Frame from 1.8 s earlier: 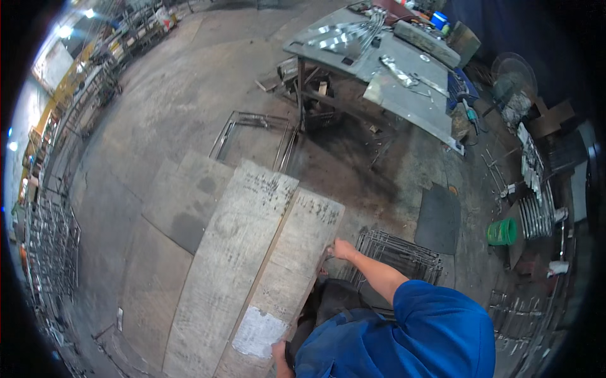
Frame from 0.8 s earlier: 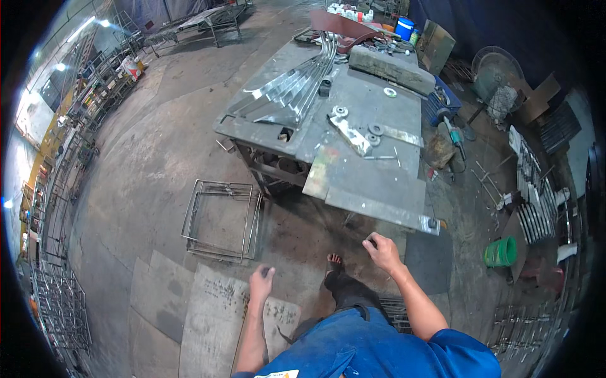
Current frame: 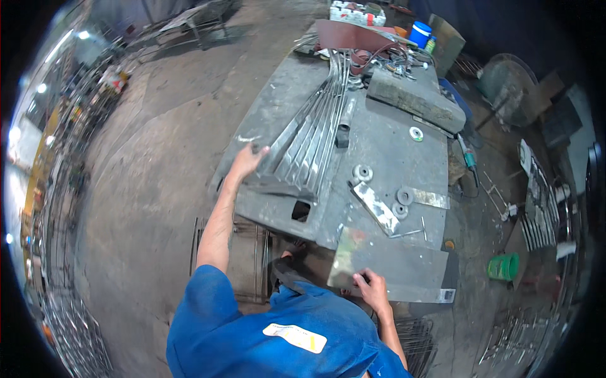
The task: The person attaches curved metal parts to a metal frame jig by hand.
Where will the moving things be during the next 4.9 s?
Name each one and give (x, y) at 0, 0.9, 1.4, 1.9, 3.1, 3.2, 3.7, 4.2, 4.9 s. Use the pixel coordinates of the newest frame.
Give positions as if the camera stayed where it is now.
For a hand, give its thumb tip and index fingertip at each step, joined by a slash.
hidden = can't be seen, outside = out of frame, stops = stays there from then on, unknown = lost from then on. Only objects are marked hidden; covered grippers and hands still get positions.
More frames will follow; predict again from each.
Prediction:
bundle of curved metal parts: (311, 115) (320, 124) (321, 126) (322, 122) (298, 114) (296, 113) (285, 115) (242, 133) (223, 199)
left hand: (267, 147)/(254, 144) (304, 149)/(307, 156) (304, 145)/(311, 156) (302, 144)/(312, 158) (218, 172)/(234, 174) (213, 176)/(230, 179) (213, 201)/(232, 199) (207, 265)/(222, 255) (255, 377)/(259, 349)
right hand: (356, 274)/(358, 276) (322, 255)/(327, 256) (315, 236)/(319, 235) (317, 167)/(323, 168) (299, 104)/(292, 101) (296, 102)/(289, 99) (289, 100)/(276, 98) (244, 106)/(230, 107) (197, 177)/(180, 176)

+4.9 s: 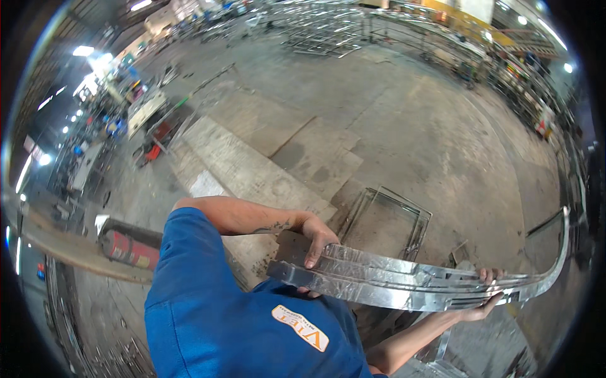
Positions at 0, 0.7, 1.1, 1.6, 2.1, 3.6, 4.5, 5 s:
bundle of curved metal parts: (464, 288) (241, 221) (171, 210) (166, 193) (178, 160) (199, 114) stops
left hand: (305, 270)/(331, 284) (178, 282)/(175, 251) (143, 269)/(142, 253) (136, 249)/(134, 241) (145, 197)/(145, 193) (170, 149)/(169, 149) stops
right hand: (501, 293)/(507, 271) (306, 190)/(303, 190) (204, 177)/(203, 177) (191, 164)/(192, 164) (195, 144)/(198, 145) (202, 106)/(205, 107) (206, 107)/(210, 107) (206, 108)/(211, 110)

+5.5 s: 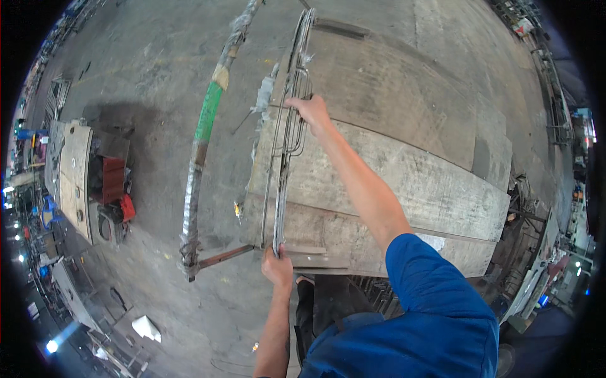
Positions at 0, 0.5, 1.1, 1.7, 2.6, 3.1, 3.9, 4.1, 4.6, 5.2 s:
bundle of curved metal parts: (291, 128) (294, 141) (286, 146) (279, 138) (279, 130) (283, 122) (284, 126) stops
left hand: (281, 248)/(274, 249) (285, 246)/(277, 247) (278, 246)/(271, 248) (266, 240)/(259, 239) (272, 230)/(254, 220) (272, 225)/(257, 218) (266, 231)/(259, 231) (267, 231)/(260, 231) (272, 228)/(260, 229) (277, 222)/(261, 222)
right hand: (288, 101)/(293, 102) (290, 119)/(294, 114) (287, 122)/(287, 123) (280, 118)/(284, 116) (288, 130)/(283, 131) (285, 137)/(291, 137) (284, 117)/(301, 115) (285, 118)/(292, 119) (286, 124)/(295, 119) (288, 158)/(305, 145)

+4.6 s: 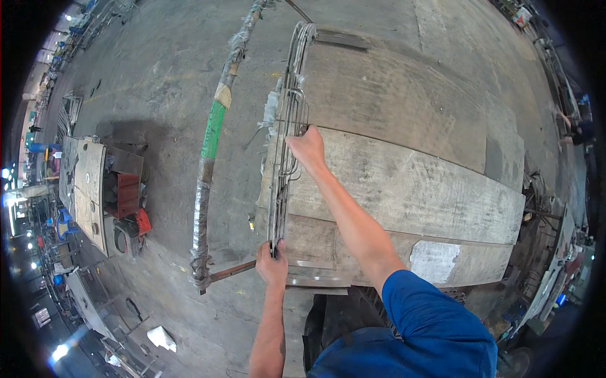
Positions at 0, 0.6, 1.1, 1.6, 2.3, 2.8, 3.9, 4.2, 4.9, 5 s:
bundle of curved metal parts: (288, 145) (291, 141) (305, 151) (302, 160) (307, 154) (308, 147) (296, 99) (297, 115) stops
left hand: (282, 242)/(270, 242) (287, 235)/(272, 235) (224, 319)/(218, 308) (156, 299)/(155, 296) (134, 226)/(135, 221) (149, 142)/(153, 138) (278, 49)/(292, 44) (294, 77)/(313, 77) (291, 82)/(308, 74) (293, 82)/(308, 74)
right hand: (290, 138)/(301, 132) (294, 172)/(313, 158) (294, 208)/(319, 201) (293, 219)/(318, 219) (288, 215)/(309, 218) (288, 220)/(310, 232) (276, 191)/(311, 193) (277, 192)/(301, 194) (278, 196)/(293, 200) (279, 196)/(292, 200)

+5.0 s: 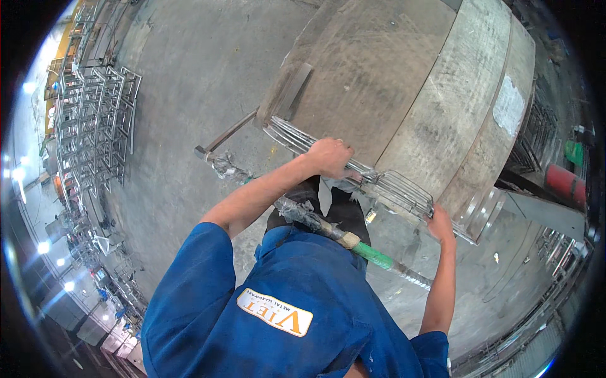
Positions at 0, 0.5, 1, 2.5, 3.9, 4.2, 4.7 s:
bundle of curved metal parts: (375, 180) (378, 177) (377, 176) (393, 184) (397, 199) (399, 200) (393, 193)
curved slotted metal part: hidden hidden hidden hidden (456, 153) (463, 132) (448, 113)
left hand: (358, 179)/(343, 155) (361, 173)/(343, 154) (356, 171)/(342, 149) (346, 160)/(345, 152) (383, 105)/(377, 92) (375, 87)/(368, 73) (325, 77)/(320, 66)
right hand: (425, 216)/(431, 206) (424, 215)/(432, 202) (427, 208)/(433, 193) (423, 212)/(424, 209) (419, 215)/(419, 214) (416, 213)/(417, 211) (424, 208)/(426, 204)

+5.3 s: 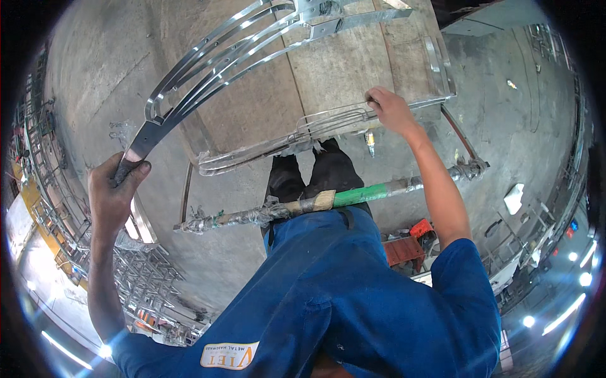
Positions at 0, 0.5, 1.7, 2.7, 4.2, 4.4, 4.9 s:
bundle of curved metal parts: (327, 123) (319, 128) (304, 127) (308, 130) (307, 127) stops
curved slotted metal part: (260, 31) (247, 48) (231, 71) (231, 74) (243, 77) (242, 80) (256, 82)
left hand: (144, 165)/(138, 161) (148, 188)/(143, 184) (145, 214)/(140, 208) (150, 210)/(143, 205) (162, 210)/(156, 205) (160, 210)/(154, 207) (166, 210)/(159, 206)
right hand: (371, 103)/(370, 96) (335, 111)/(334, 105) (331, 111)/(318, 105) (325, 120)/(313, 113) (320, 110)/(322, 105) (330, 101)/(330, 96) (314, 108)/(314, 100)

